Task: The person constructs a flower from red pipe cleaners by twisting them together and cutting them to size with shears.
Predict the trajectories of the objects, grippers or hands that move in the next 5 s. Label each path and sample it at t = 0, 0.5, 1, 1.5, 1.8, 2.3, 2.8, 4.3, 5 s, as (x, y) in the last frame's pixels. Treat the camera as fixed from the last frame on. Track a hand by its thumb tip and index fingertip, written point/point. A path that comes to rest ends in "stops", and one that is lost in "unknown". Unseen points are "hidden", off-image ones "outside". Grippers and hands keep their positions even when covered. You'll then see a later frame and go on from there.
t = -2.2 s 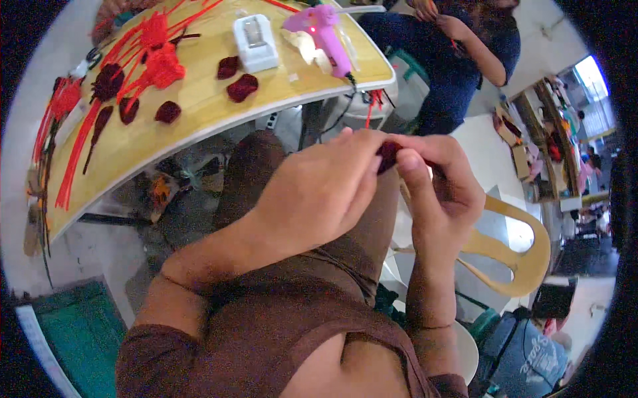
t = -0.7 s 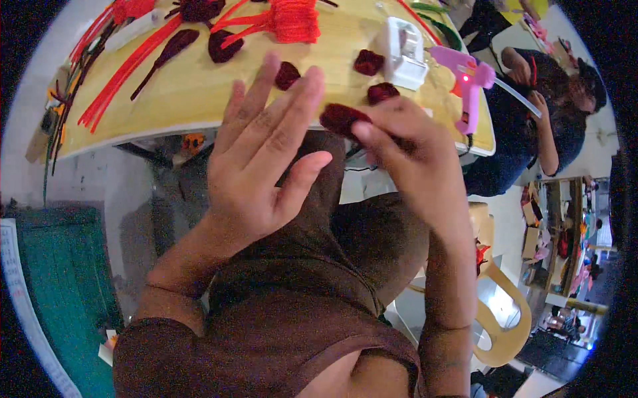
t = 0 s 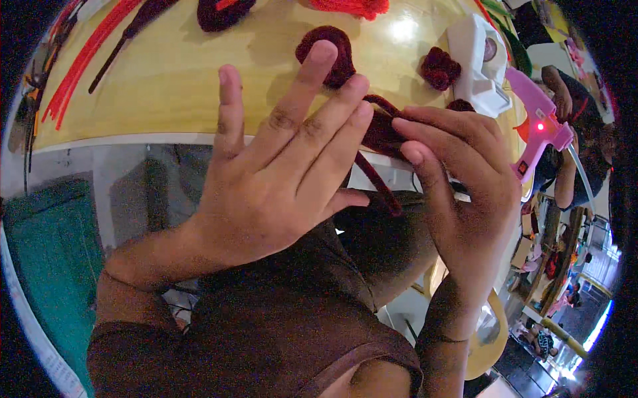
left hand: (337, 202)/(356, 106) (317, 201)/(364, 107) (308, 195)/(363, 112) (303, 187)/(359, 108) (309, 188)/(357, 110) (309, 186)/(352, 106) (315, 170)/(358, 78) (335, 197)/(361, 94) unknown
right hand: (404, 161)/(411, 123) (414, 162)/(417, 127) (427, 146)/(428, 129) (432, 156)/(423, 133) (414, 172)/(421, 140) (407, 159)/(409, 139) (410, 156)/(412, 142) (428, 121)/(403, 104) (418, 114)/(402, 93)

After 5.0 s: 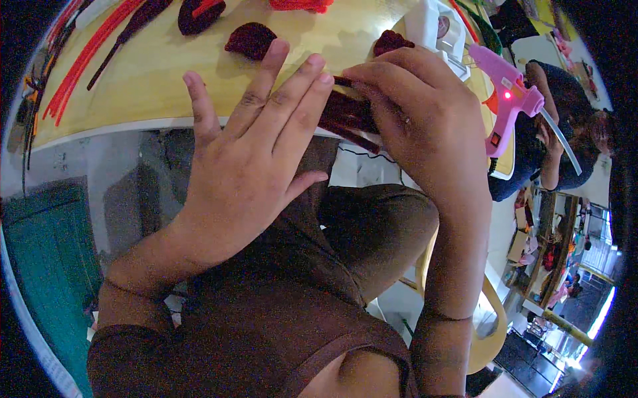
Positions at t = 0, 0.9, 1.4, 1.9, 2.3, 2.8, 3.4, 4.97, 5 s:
dark red pipe cleaner petal bundle: (344, 109) (343, 115) (333, 112) (343, 106) (342, 108) (335, 101) (336, 105) (327, 100) (327, 100)
right hand: (380, 91)/(362, 73) (368, 137)/(366, 101) (361, 135)/(353, 110) (370, 122)/(367, 87) (375, 125)/(366, 101) (375, 118)/(366, 97) (373, 122)/(364, 95) (375, 116)/(379, 93) (375, 115)/(379, 93)

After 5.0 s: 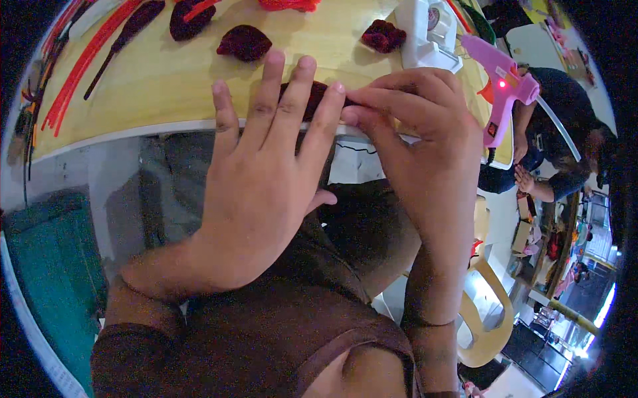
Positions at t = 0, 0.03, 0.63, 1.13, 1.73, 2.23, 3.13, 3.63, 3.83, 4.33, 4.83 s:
dark red pipe cleaner petal bundle: (316, 99) (317, 99) (386, 155) (455, 300) (433, 308) (434, 297) (482, 332) (484, 321) (479, 339) (434, 366) (438, 327)
right hand: (365, 112)/(367, 89) (365, 112)/(367, 89) (446, 160)/(472, 146) (475, 294)/(502, 284) (473, 302)/(499, 299) (461, 307)/(475, 303) (498, 349)/(511, 327) (483, 344)/(492, 332) (479, 355)/(484, 345) (451, 360)/(449, 352) (430, 347)/(429, 363)

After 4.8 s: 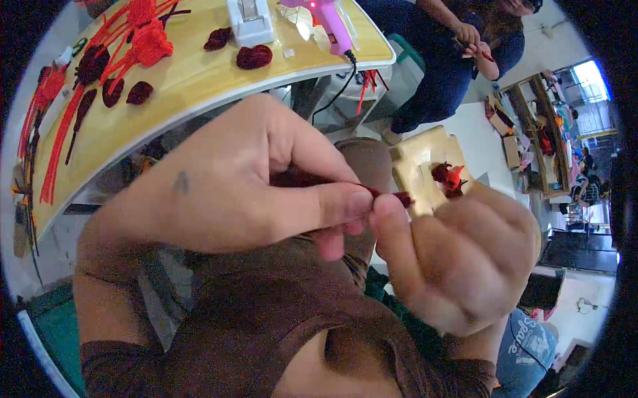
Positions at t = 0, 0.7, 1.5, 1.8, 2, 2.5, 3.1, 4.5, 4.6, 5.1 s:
dark red pipe cleaner petal bundle: (359, 188) (403, 198) (364, 331) (413, 265) (387, 229) (374, 183) (359, 157) (380, 217) (386, 219) (378, 228)
left hand: (359, 211)/(345, 229) (370, 218)/(369, 183) (383, 330)/(358, 352) (400, 272)/(383, 286) (378, 245)/(370, 247) (382, 202)/(385, 186) (358, 164)/(370, 139) (354, 188)/(387, 151) (359, 193)/(391, 158) (356, 233)/(376, 186)
right hand: (389, 231)/(382, 238) (389, 235)/(406, 197) (378, 347)/(397, 332) (486, 262)/(421, 234) (432, 258)/(407, 224) (400, 198)/(405, 195) (367, 188)/(375, 188) (370, 235)/(378, 237) (368, 241)/(379, 251) (357, 237)/(372, 253)

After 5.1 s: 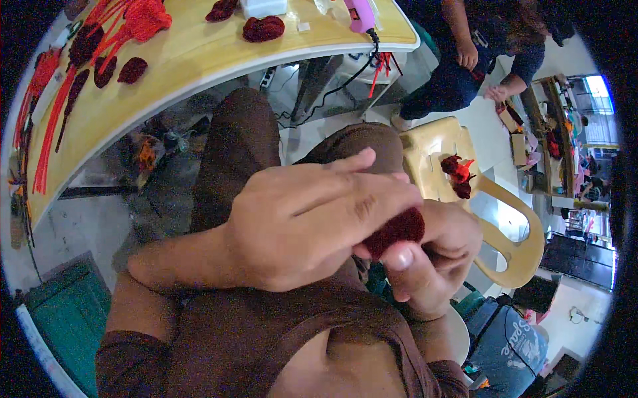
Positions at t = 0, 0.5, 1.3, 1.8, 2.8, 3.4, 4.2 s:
dark red pipe cleaner petal bundle: (395, 231) (395, 214) (383, 196) (388, 200) (382, 202) (376, 181) (371, 222)
left hand: (369, 233)/(395, 183) (359, 203)/(399, 157) (344, 190)/(385, 137) (355, 199)/(395, 141) (351, 202)/(382, 165) (385, 175)/(394, 186) (377, 229)/(423, 217)
right hand: (371, 242)/(387, 259) (378, 244)/(379, 244) (378, 230)/(379, 204) (365, 230)/(371, 194) (394, 215)/(393, 199) (449, 166)/(437, 148) (396, 206)/(372, 207)

